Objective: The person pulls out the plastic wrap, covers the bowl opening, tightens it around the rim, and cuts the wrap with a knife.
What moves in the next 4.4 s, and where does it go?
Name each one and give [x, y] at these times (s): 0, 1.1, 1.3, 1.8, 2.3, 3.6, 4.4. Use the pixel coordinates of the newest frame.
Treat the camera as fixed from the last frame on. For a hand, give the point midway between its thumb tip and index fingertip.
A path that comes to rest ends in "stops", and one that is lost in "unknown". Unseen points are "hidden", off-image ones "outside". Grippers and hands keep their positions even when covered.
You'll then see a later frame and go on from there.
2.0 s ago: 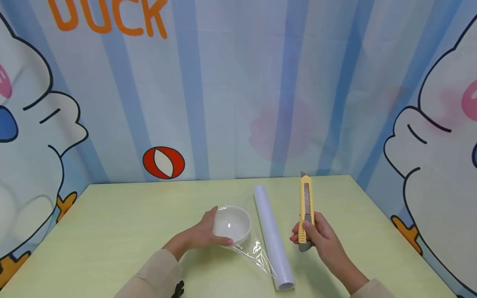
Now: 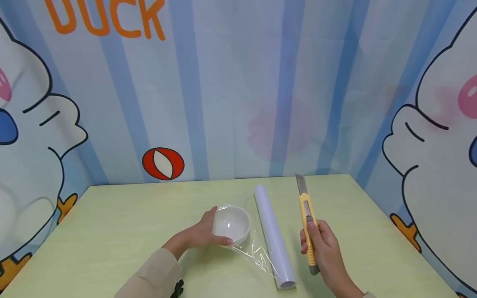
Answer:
yellow utility knife: [309, 228] [312, 236] [309, 237] [295, 233] [267, 212] [255, 217] [263, 230]
left hand: [226, 217] [221, 213] [225, 203] [232, 199] [235, 199] [240, 202] [241, 201]
right hand: [301, 217] [304, 223] [303, 223] [286, 223] [261, 206] [254, 217] [260, 227]

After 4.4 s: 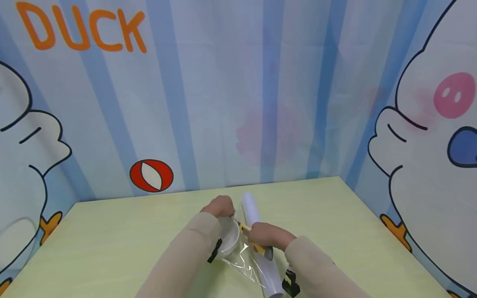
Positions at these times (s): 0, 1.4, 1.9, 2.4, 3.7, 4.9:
yellow utility knife: [253, 238] [298, 290] [305, 286] [312, 281] [289, 231] [302, 237]
left hand: [232, 209] [232, 206] [233, 206] [223, 206] [215, 233] [215, 232]
right hand: [251, 235] [295, 282] unknown

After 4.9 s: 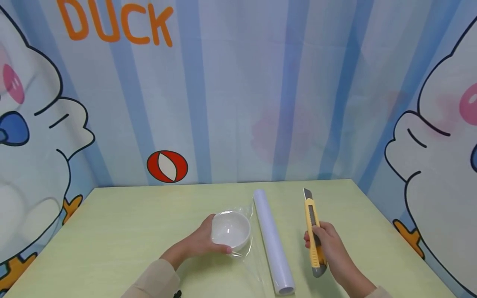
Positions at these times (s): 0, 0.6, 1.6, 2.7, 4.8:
right hand: [308, 219] [305, 226] [306, 225] [288, 209] [239, 215]

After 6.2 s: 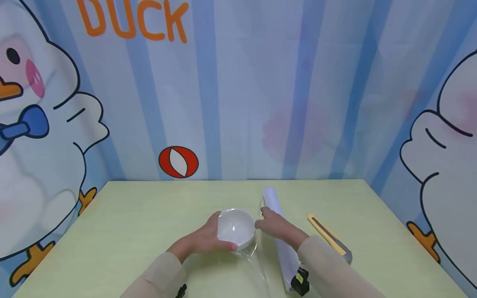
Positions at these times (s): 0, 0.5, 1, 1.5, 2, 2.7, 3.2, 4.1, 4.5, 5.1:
clear plastic wrap sheet: [245, 237] [247, 236] [246, 233] [244, 231] [244, 230] [241, 228] stops
right hand: [256, 213] [257, 247] [264, 246] [261, 237] [262, 228] [258, 225] [256, 227] [246, 216] [251, 215] [248, 220]

